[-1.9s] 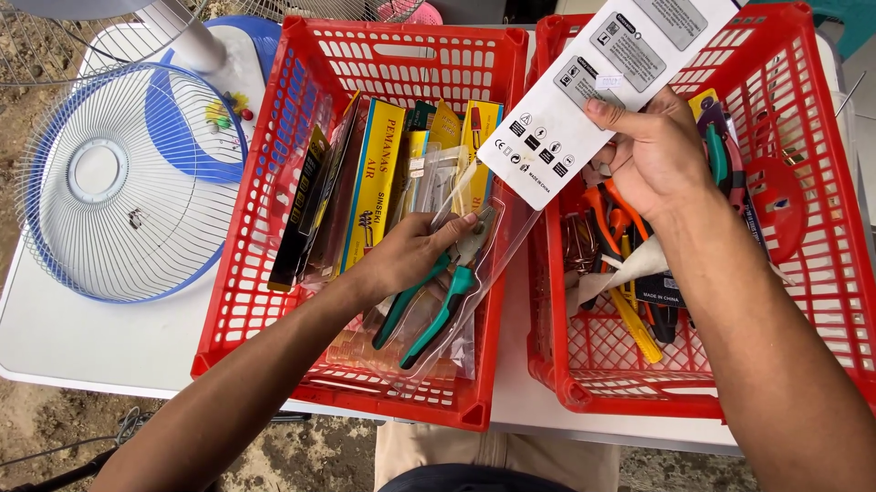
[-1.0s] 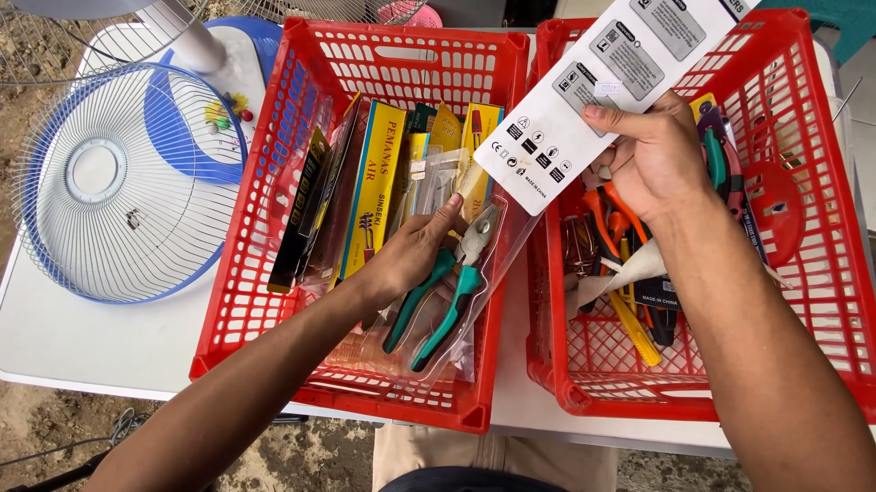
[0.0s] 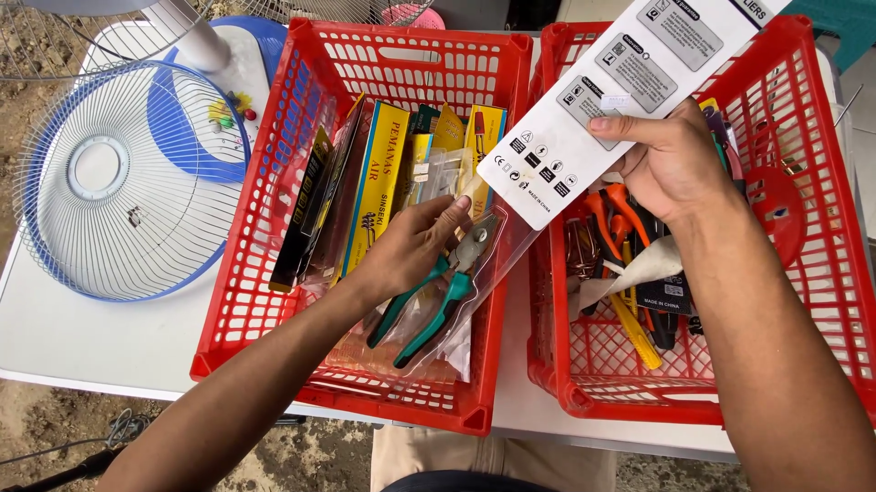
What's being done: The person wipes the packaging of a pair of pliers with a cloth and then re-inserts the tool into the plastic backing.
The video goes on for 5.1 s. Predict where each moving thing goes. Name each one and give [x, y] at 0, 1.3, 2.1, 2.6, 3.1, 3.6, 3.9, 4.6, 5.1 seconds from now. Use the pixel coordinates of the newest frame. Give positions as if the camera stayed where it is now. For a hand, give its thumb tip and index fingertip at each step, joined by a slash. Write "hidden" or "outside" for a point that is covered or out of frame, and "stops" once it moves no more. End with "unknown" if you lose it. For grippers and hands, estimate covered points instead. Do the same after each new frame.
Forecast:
white and green pliers backing card: [623, 93] [610, 97] [610, 94] [617, 93] [614, 87] [626, 81] [613, 89] [602, 88] [597, 88]
left hand: [465, 203]/[467, 236] [476, 192]/[467, 222] [467, 189]/[450, 216] [465, 189]/[455, 212] [462, 190]/[455, 215] [462, 188]/[454, 210] [469, 192]/[457, 206] [522, 250]/[470, 216] [520, 248]/[472, 223]
right hand: [593, 127]/[601, 79] [588, 131]/[595, 72] [571, 120]/[590, 76] [578, 122]/[598, 67] [581, 115]/[593, 73] [603, 98]/[622, 46] [590, 107]/[605, 56] [576, 102]/[593, 70] [575, 104]/[598, 66]

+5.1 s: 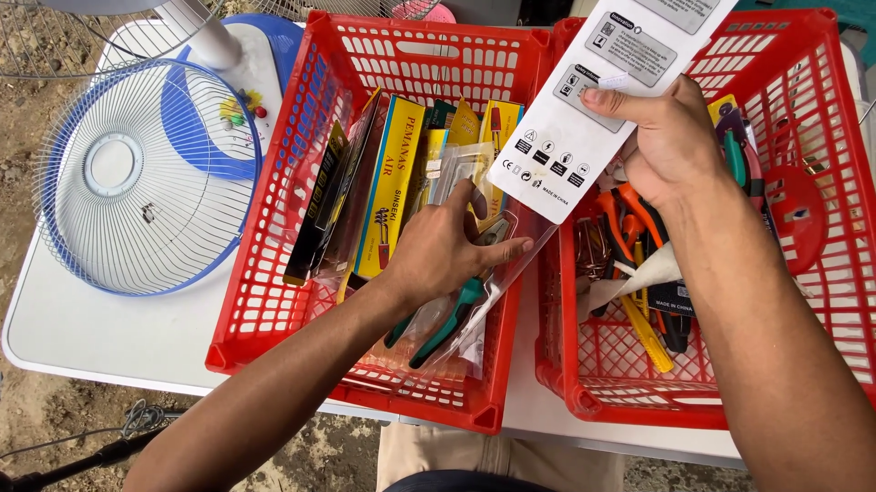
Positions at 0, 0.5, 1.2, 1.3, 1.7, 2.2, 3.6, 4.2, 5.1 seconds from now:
white and green pliers backing card: [609, 85] [611, 86] [610, 84] [609, 83] [610, 82] [614, 87] [631, 87] [615, 92] [619, 94]
left hand: [528, 247]/[480, 221] [524, 252]/[484, 219] [524, 246]/[478, 223] [523, 245]/[478, 221] [534, 228]/[475, 215] [544, 225]/[480, 218] [498, 184]/[498, 191] [490, 176]/[493, 199] [480, 169]/[497, 176]
right hand: [586, 101]/[611, 62] [588, 102]/[623, 67] [586, 100]/[611, 68] [589, 101]/[612, 69] [587, 100]/[613, 67] [591, 102]/[615, 72] [594, 115]/[616, 66] [574, 122]/[589, 80] [577, 116]/[597, 68]

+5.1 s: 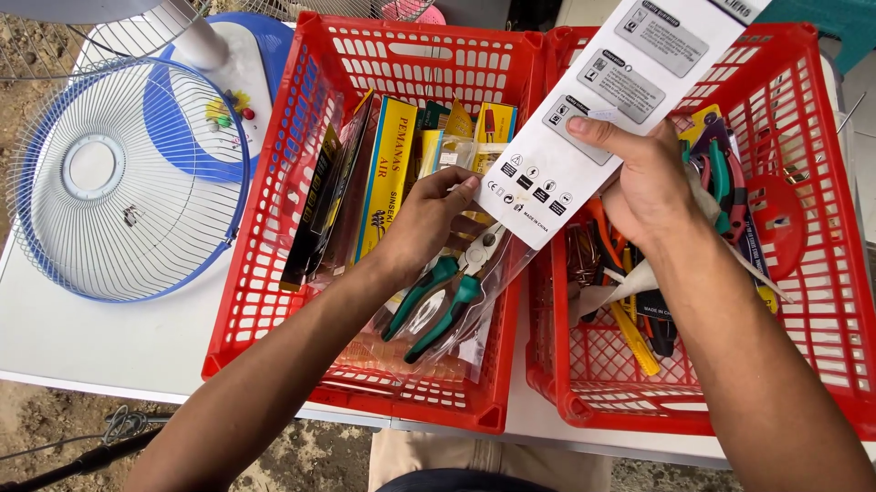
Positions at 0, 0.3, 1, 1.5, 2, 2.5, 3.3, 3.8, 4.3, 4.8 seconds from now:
white and green pliers backing card: [612, 105] [598, 104] [611, 102] [624, 97] [650, 80] [641, 82] [615, 68] [652, 53] [630, 61] [615, 63]
green-handled pliers in clear plastic blister: [452, 284] [448, 283] [440, 276] [446, 269] [461, 262] [456, 259] [432, 268] [453, 237] [449, 245] [438, 254]
left hand: [474, 176]/[490, 182] [475, 177]/[485, 181] [475, 176]/[484, 179] [476, 177]/[489, 190] [485, 190]/[490, 196] [482, 188]/[488, 208] [444, 154]/[540, 245] [459, 165]/[519, 216] [476, 221]/[523, 200] [473, 239]/[498, 199]
right hand: [570, 126]/[590, 78] [519, 166]/[536, 117] [515, 178]/[530, 130] [538, 164]/[556, 107] [564, 154]/[583, 89] [567, 153]/[585, 77] [508, 192]/[521, 168] [571, 141]/[570, 123] [544, 144]/[546, 113] [535, 148]/[537, 111]

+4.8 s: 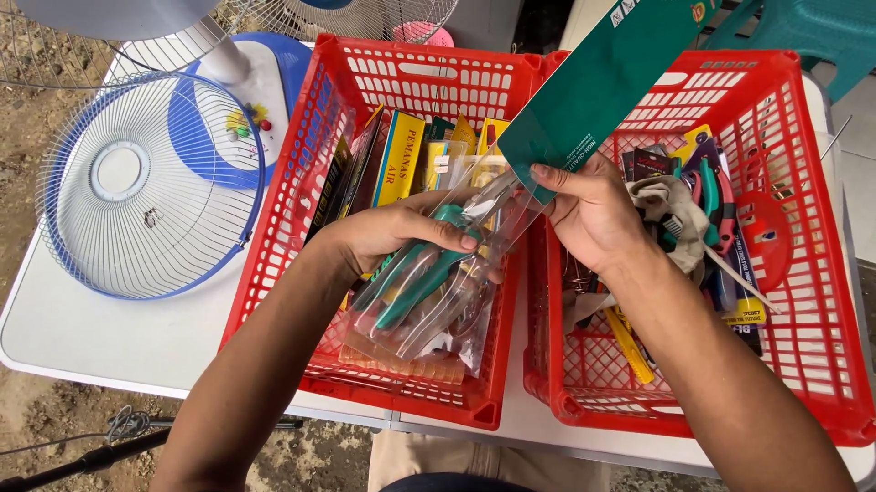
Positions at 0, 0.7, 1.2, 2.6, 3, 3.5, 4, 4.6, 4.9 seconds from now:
white and green pliers backing card: [602, 85] [615, 72] [622, 128] [702, 113] [673, 165] [667, 197] [656, 214] [644, 190] [664, 208]
green-handled pliers in clear plastic blister: [438, 257] [467, 219] [493, 207] [458, 258] [435, 297] [410, 313] [399, 318] [407, 314] [409, 319]
left hand: [470, 243]/[496, 208] [500, 274]/[493, 193] [459, 259]/[489, 160] [405, 268]/[421, 234] [362, 305]/[387, 273] [340, 336]/[358, 304] [331, 339]/[349, 308] [339, 337]/[358, 298] [337, 333]/[360, 295]
right hand: [530, 160]/[532, 127] [540, 158]/[496, 161] [553, 176]/[509, 160] [562, 209]/[535, 185] [585, 226]/[581, 211] [560, 264]/[575, 210] [545, 292]/[553, 238] [545, 276]/[561, 224] [600, 244]/[639, 183]

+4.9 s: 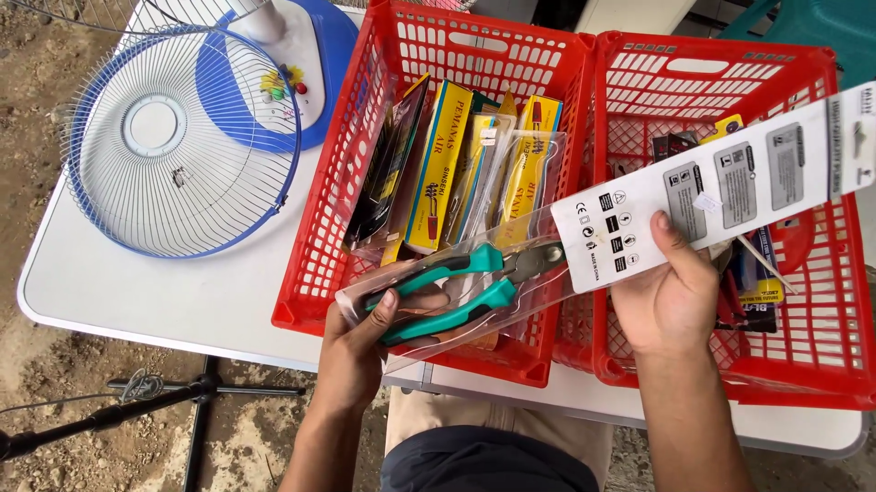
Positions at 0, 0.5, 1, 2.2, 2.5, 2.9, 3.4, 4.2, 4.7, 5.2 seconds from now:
white and green pliers backing card: [719, 189] [711, 195] [716, 214] [688, 205] [651, 204] [722, 211] [621, 223] [545, 226] [537, 225] [527, 201]
green-handled pliers in clear plastic blister: [465, 284] [467, 282] [467, 282] [463, 282] [461, 283] [457, 266] [451, 248] [469, 218] [467, 216] [486, 222]
left hand: [399, 294]/[415, 261] [402, 283]/[418, 253] [397, 281]/[417, 253] [383, 288]/[399, 259] [385, 290]/[403, 259] [379, 285]/[394, 252] [413, 278]/[430, 234] [409, 284]/[421, 232] [399, 285]/[420, 234] [416, 292]/[429, 242]
right hand: [655, 220]/[691, 165] [650, 218]/[691, 176] [649, 232]/[691, 190] [633, 315]/[633, 241] [606, 313]/[597, 250] [685, 256]/[712, 186] [544, 262]/[593, 207] [490, 265]/[501, 258] [495, 258]/[498, 253] [486, 253]/[525, 213]

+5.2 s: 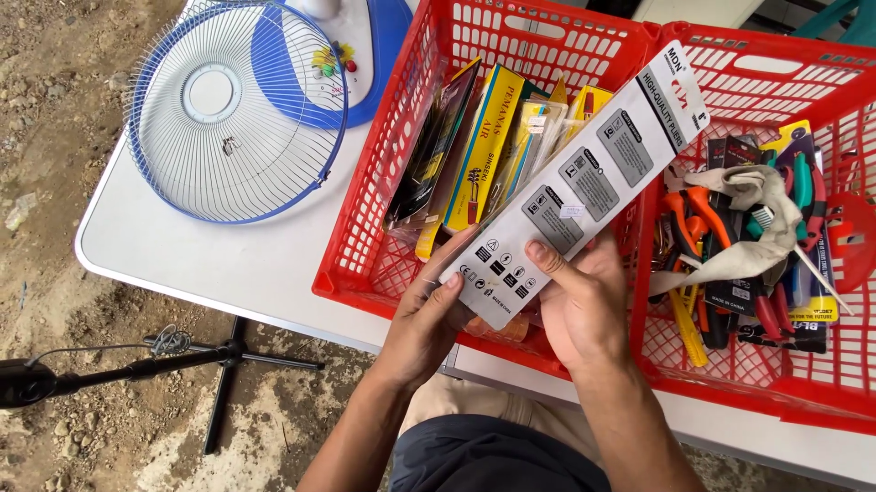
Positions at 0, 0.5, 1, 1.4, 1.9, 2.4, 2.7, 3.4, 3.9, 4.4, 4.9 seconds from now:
white and green pliers backing card: [575, 191] [601, 195] [537, 173] [521, 163] [485, 154] [474, 152] [472, 153] [470, 156] [471, 159] [466, 154] [478, 152]
green-handled pliers in clear plastic blister: [531, 210] [551, 218] [572, 226] [492, 325] [500, 301] [495, 303] [482, 309] [485, 310] [487, 313] [496, 309] [504, 307]
left hand: [453, 274]/[469, 226] [483, 273]/[486, 244] [539, 202]/[532, 181] [541, 196]/[521, 169] [502, 154]/[487, 150] [489, 147]/[478, 149] [501, 152]/[475, 147] [515, 178]/[448, 141] [522, 181]/[461, 149] [524, 177]/[450, 145] [534, 209]/[453, 137]
right hand: [528, 241]/[570, 204] [528, 255]/[559, 198] [508, 248]/[544, 183] [551, 237]/[570, 184] [534, 278]/[542, 223] [527, 301]/[535, 234] [515, 310]/[519, 250] [517, 310]/[520, 260] [523, 276]/[524, 253] [532, 263]/[537, 245] [544, 261]/[552, 245]

